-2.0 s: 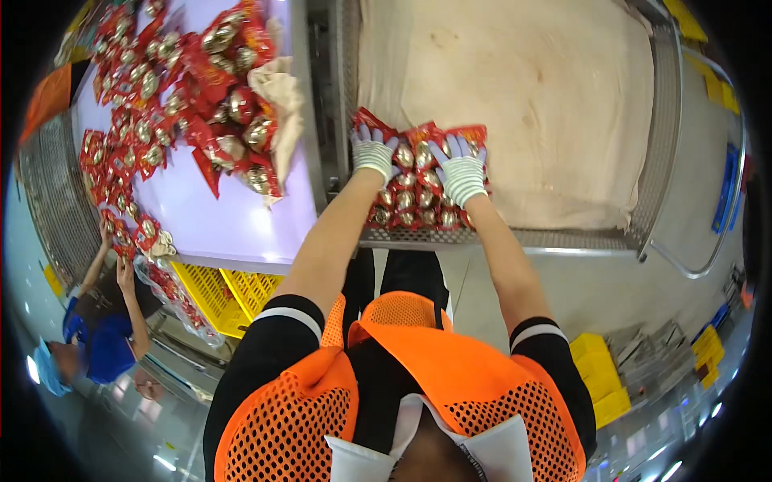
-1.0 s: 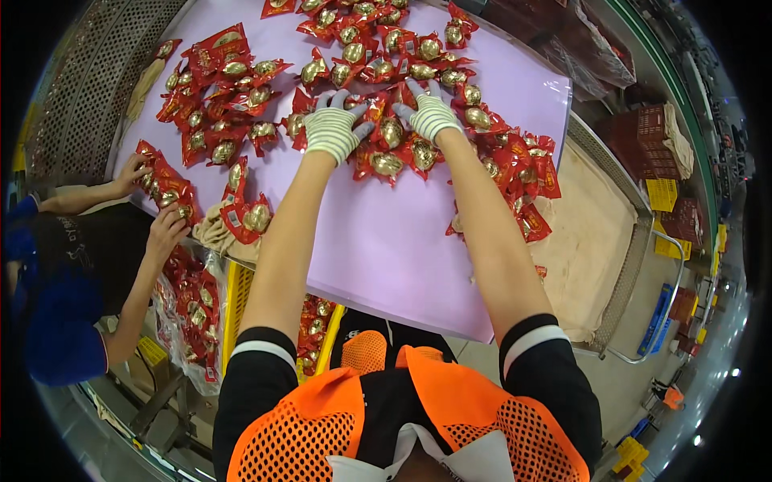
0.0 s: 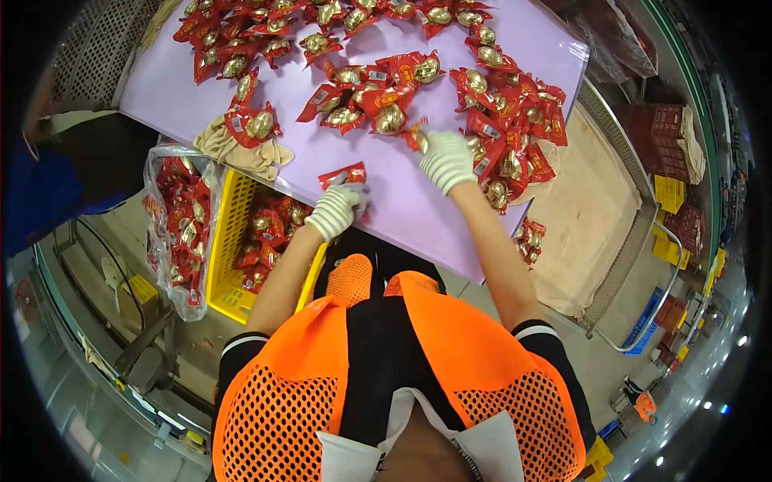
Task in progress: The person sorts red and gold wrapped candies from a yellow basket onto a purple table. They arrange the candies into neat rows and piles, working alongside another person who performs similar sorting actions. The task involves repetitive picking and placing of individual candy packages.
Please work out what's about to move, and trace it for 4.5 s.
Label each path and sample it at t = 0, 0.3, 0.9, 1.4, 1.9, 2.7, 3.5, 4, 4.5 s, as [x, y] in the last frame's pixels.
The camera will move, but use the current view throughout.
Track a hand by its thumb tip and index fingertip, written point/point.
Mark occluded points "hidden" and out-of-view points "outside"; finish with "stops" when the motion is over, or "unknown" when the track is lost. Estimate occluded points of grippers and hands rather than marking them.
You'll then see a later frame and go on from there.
row of red and gold candy packets: [345, 183] [363, 197] [363, 184] [373, 199] [382, 201] [382, 202] [386, 204] [387, 187] [409, 200]
left hand: [358, 211]/[360, 214] [351, 152]/[354, 139] [397, 172]/[393, 153] [313, 102]/[309, 90] [431, 206]/[436, 197] [372, 228]/[382, 198] [369, 231]/[380, 198] [366, 208]/[377, 178] [380, 207]/[409, 192]
right hand: [415, 149]/[422, 136] [375, 182]/[385, 159] [449, 180]/[456, 163] [436, 77]/[429, 60] [474, 181]/[473, 173] [425, 164]/[437, 150] [397, 248]/[413, 216] [398, 228]/[417, 201] [447, 232]/[450, 215]

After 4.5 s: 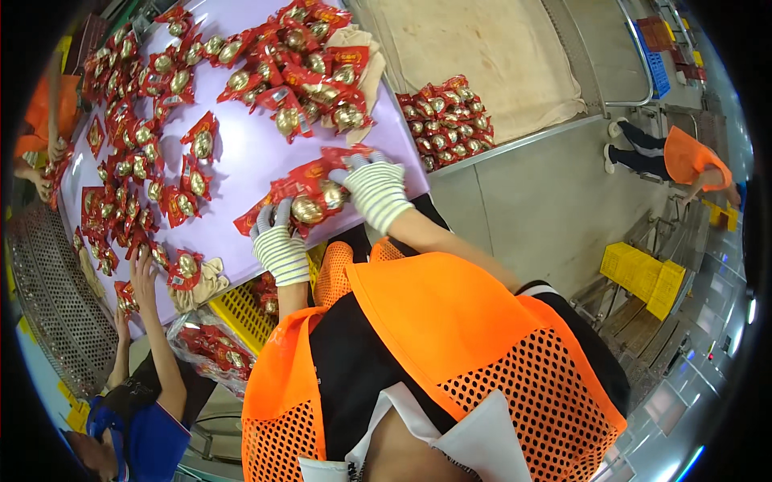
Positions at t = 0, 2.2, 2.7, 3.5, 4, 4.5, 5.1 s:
row of red and gold candy packets: hidden [204, 170] [221, 192] [267, 235] [267, 235] [267, 235] [281, 221]
red and gold candy packet: hidden [165, 183] [165, 183] [194, 214] hidden hidden hidden
left hand: [290, 228]/[289, 200] [213, 191]/[195, 181] [238, 228]/[220, 214] [200, 216]/[181, 208] [310, 305]/[318, 307] [228, 232]/[212, 220] [313, 198]/[307, 184]
right hand: [350, 189]/[339, 175] [222, 144]/[209, 136] [248, 190]/[229, 167] [155, 102]/[147, 77] [158, 179]/[154, 157] [205, 175]/[196, 146] [303, 165]/[282, 148]

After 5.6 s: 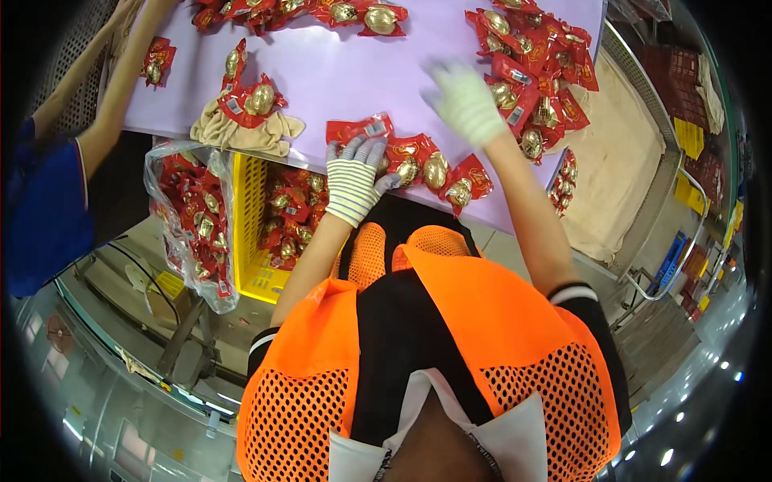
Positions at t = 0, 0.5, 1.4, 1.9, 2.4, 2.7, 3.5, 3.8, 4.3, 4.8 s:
row of red and gold candy packets: [408, 164] [408, 167] [412, 168] [422, 157] [424, 155] [506, 181] [545, 137] [545, 139] [555, 129] hidden
left hand: [394, 179]/[383, 140] [390, 201]/[396, 163] [385, 193]/[393, 149] [377, 163]/[404, 140] [380, 158]/[399, 138] [468, 172]/[499, 161] [528, 135]/[536, 122] [528, 139]/[540, 123] [591, 180]/[601, 174] outside
right hand: [424, 91]/[422, 64] [447, 114]/[449, 87] [426, 211]/[440, 174] [429, 193]/[446, 165] [437, 189]/[448, 167] [515, 212]/[524, 186] [556, 158]/[555, 139] [555, 160]/[553, 140] [574, 139]/[577, 117] outside

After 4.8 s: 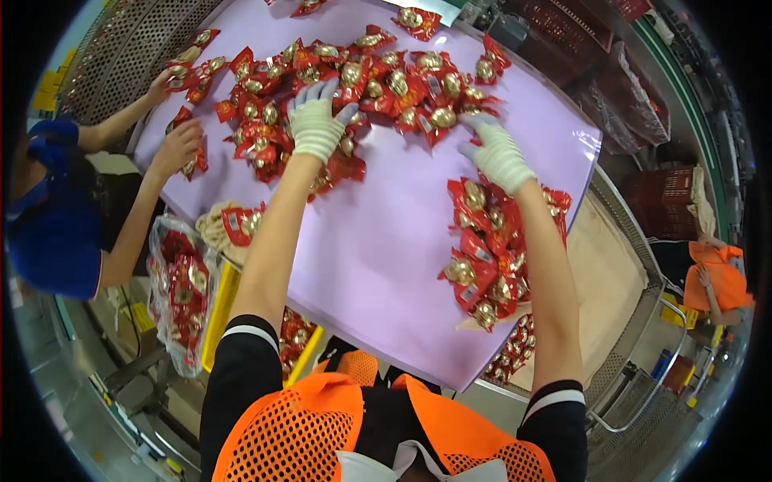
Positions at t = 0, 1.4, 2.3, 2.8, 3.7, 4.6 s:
row of red and gold candy packets: hidden hidden [343, 288] [344, 297] [384, 313] [388, 311]
left hand: [353, 107]/[335, 79] [319, 240]/[289, 222] [330, 298]/[332, 277] [348, 317]/[344, 296] [408, 321]/[406, 307] [374, 297]/[382, 287]
right hand: [461, 146]/[462, 118] [397, 277]/[378, 255] [462, 258]/[476, 233] [405, 307]/[427, 299] [439, 326]/[461, 317] [410, 337]/[412, 325]

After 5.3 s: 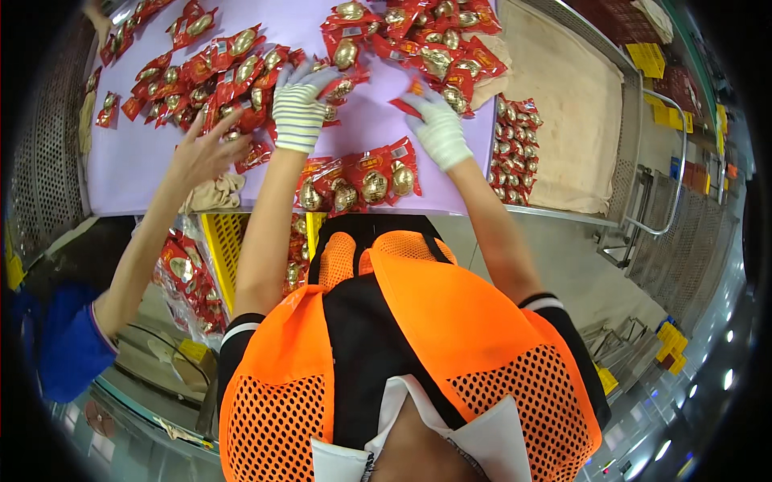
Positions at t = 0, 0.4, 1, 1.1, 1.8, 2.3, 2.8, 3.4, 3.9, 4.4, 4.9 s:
row of red and gold candy packets: [358, 181] [358, 181] [358, 181] [366, 180] [377, 180] [372, 160] [404, 158] [517, 102] [490, 101] [510, 87] [523, 100]
red and gold candy packet: [338, 88] [289, 170] hidden hidden hidden hidden hidden hidden hidden hidden hidden
left hand: [326, 90]/[336, 75] [272, 170]/[271, 165] [306, 221]/[296, 205] [339, 221]/[332, 200] [355, 205]/[360, 178] [347, 185]/[354, 157] [366, 183]/[382, 152] [507, 109]/[513, 93] [479, 105]/[477, 92] [533, 160]/[535, 147] [399, 189]/[405, 172]
right hand: [408, 116]/[405, 97] [408, 166]/[419, 145] [378, 140]/[376, 111] [439, 153]/[445, 129] [398, 210]/[401, 176] [391, 186]/[393, 153] [437, 180]/[434, 152] [534, 123]/[535, 103] [503, 119]/[506, 98] [526, 92]/[529, 85] [419, 78]/[422, 55]

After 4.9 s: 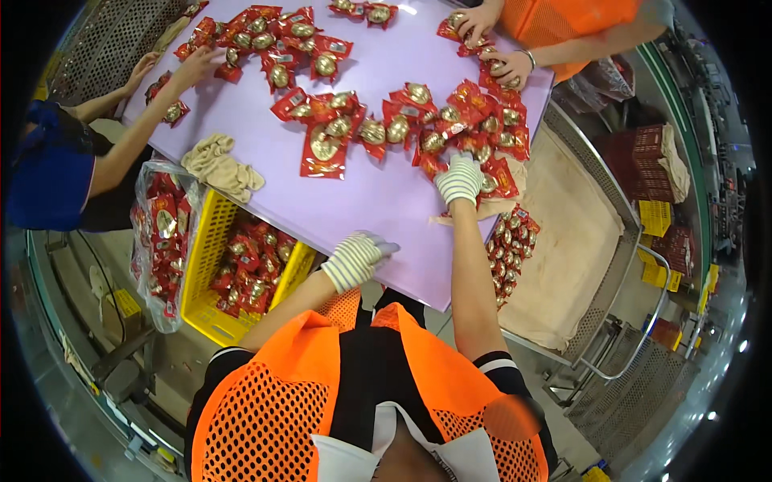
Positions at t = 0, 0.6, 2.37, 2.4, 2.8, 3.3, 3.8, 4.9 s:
red and gold candy packet: [458, 159] [390, 223] [399, 210] [401, 207] [505, 163] [521, 151] hidden hidden
flat red packet with gold oval: [324, 149] [324, 149] [324, 149] [324, 149] [324, 149] [324, 149] [324, 149] [333, 194]
left hand: [384, 259]/[395, 247] [378, 219]/[381, 213] [380, 216]/[384, 205] [381, 215]/[386, 202] [357, 237]/[361, 220] [350, 229]/[353, 219] [214, 213]/[214, 212] [329, 170]/[325, 161]
right hand: [441, 173]/[452, 154] [388, 215]/[396, 206] [381, 230]/[388, 201] [383, 226]/[390, 198] [482, 162]/[501, 163] [513, 166]/[515, 165] [429, 134]/[434, 126] [351, 181]/[358, 158]

